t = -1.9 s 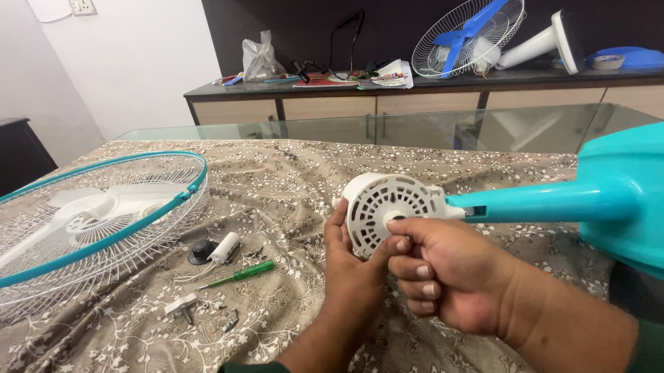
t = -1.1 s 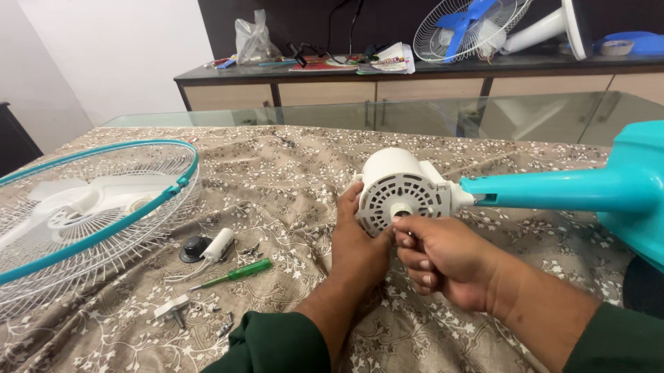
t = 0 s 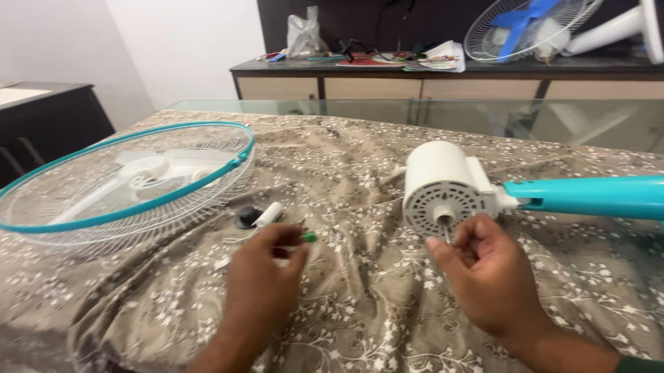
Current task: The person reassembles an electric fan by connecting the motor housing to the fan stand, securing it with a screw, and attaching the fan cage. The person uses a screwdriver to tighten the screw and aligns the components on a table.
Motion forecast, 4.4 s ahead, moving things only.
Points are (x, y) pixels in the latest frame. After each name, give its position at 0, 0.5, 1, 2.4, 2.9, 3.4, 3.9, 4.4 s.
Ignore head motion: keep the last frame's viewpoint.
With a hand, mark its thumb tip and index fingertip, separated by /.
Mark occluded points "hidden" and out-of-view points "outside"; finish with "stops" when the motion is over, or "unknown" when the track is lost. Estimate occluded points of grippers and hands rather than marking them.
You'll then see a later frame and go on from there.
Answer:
teal fan stand with white motor housing: (586, 197) (453, 187) (453, 187) (453, 187) (453, 187) (453, 187) (645, 192) (590, 166)
small metal screw: (295, 225) (295, 225) hidden hidden (435, 298) outside outside outside
left hand: (308, 248)/(300, 235) (249, 282)/(224, 244) (247, 286)/(215, 249) (238, 290)/(211, 250) (238, 282)/(209, 244) (311, 224)/(295, 213) (463, 203)/(476, 237) (437, 178)/(427, 201)
right hand: (431, 243)/(449, 246) (311, 269)/(315, 259) (300, 225)/(292, 215) (324, 192)/(321, 205) (434, 281)/(439, 310) outside outside outside

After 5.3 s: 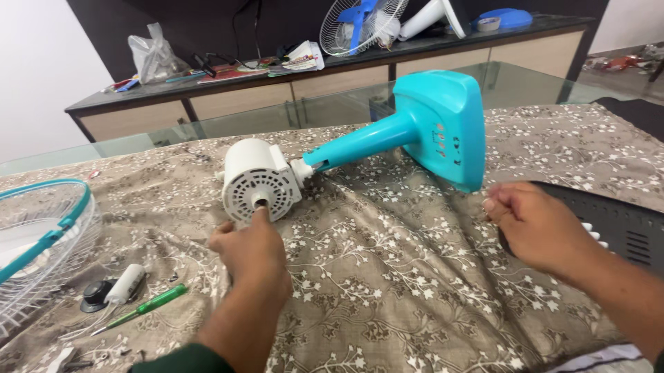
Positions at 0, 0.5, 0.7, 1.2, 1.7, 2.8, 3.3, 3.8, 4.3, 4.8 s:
black fan base plate: (602, 228) (602, 228) (607, 245) (607, 212) (609, 196) (560, 188) hidden hidden hidden hidden
left hand: (262, 210)/(235, 223) (402, 280)/(367, 235) (393, 281)/(358, 235) (395, 282)/(358, 237) (395, 284)/(360, 237) (270, 354)/(263, 312) outside outside outside outside/(148, 372)
right hand: (485, 204)/(488, 203) (482, 262)/(492, 242) (533, 279)/(562, 219) (550, 242)/(578, 203) (550, 220)/(590, 182) (513, 252)/(512, 243) (417, 223)/(403, 223) (280, 272)/(284, 293) (248, 354)/(239, 337) (246, 359)/(238, 334)

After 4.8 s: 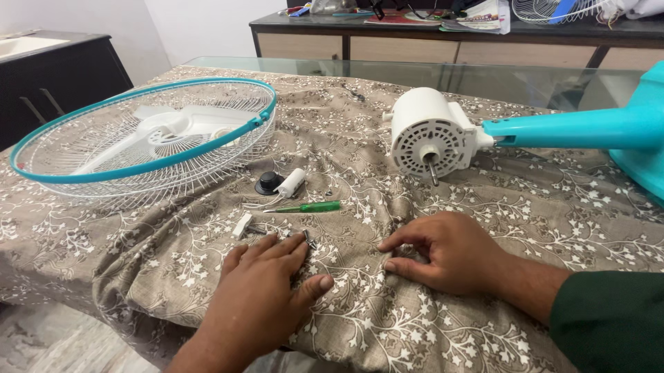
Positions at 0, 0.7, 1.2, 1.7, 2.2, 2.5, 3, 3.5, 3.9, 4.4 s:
white cylindrical capacitor with wires: (292, 182) (292, 182) (246, 166) (246, 174) hidden hidden hidden (250, 181) stops
small metal screw: hidden hidden hidden hidden hidden hidden hidden hidden (421, 233) (446, 237)
left hand: (326, 277)/(304, 244) (302, 207)/(282, 208) (249, 182)/(237, 175) (258, 210)/(248, 200) (285, 187)/(277, 192) (273, 183)/(263, 188) (269, 192)/(259, 189) (400, 180)/(392, 178) (408, 198)/(404, 186) (124, 149)/(149, 175)
right hand: (391, 270)/(383, 248) (392, 270)/(384, 248) (391, 270)/(384, 249) (390, 271)/(383, 249) (392, 268)/(390, 244) (392, 266)/(393, 246) (393, 253)/(394, 238) (430, 158)/(422, 181) (417, 188)/(398, 205) (431, 199)/(425, 217)

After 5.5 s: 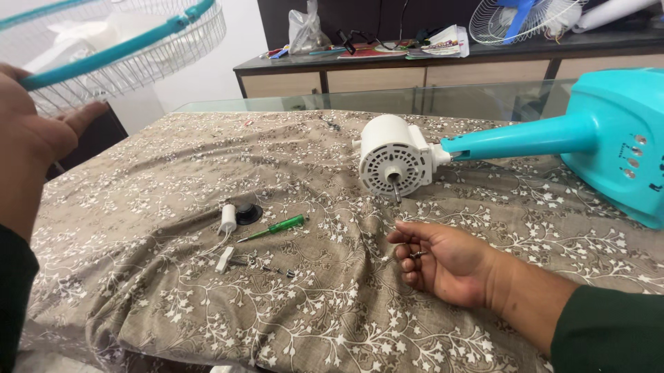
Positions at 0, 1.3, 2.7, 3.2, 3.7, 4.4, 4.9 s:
teal fan stand with white motor housing: (522, 138) (522, 138) (522, 138) (522, 138) (522, 138) (522, 138) (543, 135)
teal-rimmed wire fan cage with blades: (109, 44) (165, 183) stops
left hand: (23, 75)/(55, 99) (189, 235)/(148, 241) unknown
right hand: (403, 224)/(395, 242) (454, 196)/(437, 227) (467, 243)/(471, 262) (510, 206)/(515, 229) (548, 219)/(556, 245) (546, 270)/(568, 270) (537, 277)/(566, 283)

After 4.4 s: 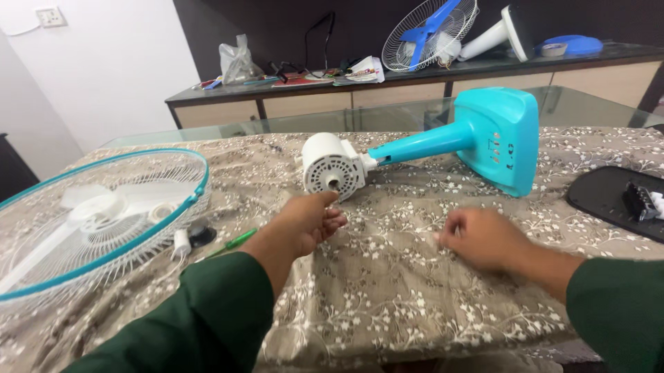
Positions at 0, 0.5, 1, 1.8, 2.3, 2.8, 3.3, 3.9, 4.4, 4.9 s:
teal fan stand with white motor housing: (427, 143) (424, 140) (425, 132) (425, 141) (421, 139) (417, 139) (417, 138) (420, 136) (415, 130) (413, 133)
left hand: (335, 194)/(336, 204) (334, 174)/(343, 195) (333, 160)/(345, 180) (349, 196)/(361, 216) (358, 202)/(361, 215) (359, 203)/(361, 215) (360, 202)/(365, 215) (346, 177)/(352, 189) (340, 159)/(348, 169) (349, 168)/(356, 178)
right hand: (436, 238)/(452, 236) (430, 243)/(450, 245) (425, 243)/(445, 245) (427, 243)/(447, 244) (409, 240)/(404, 226) (430, 231)/(427, 219) (417, 231)/(420, 226) (429, 222)/(432, 221) (438, 217)/(439, 218) (375, 163)/(371, 155)

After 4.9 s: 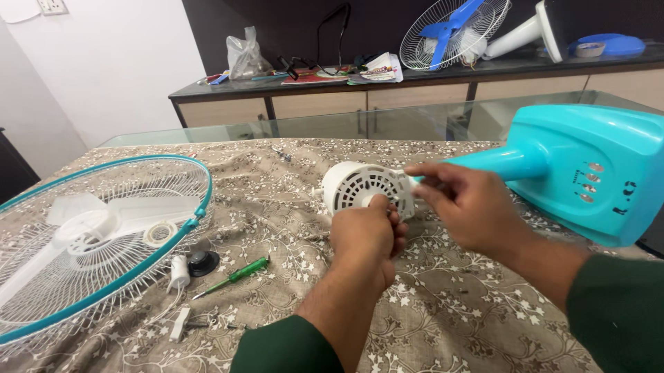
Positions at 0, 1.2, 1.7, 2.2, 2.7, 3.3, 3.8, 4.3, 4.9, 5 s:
left hand: (385, 198)/(394, 212) (398, 199)/(403, 218) stops
right hand: (420, 195)/(413, 183) (383, 186)/(381, 181) (377, 195)/(380, 191) (374, 197)/(382, 192) (372, 193)/(379, 192) (374, 194)/(381, 189) (375, 193)/(384, 190) (376, 195)/(383, 191) (377, 194)/(379, 188) (377, 193)/(378, 188)

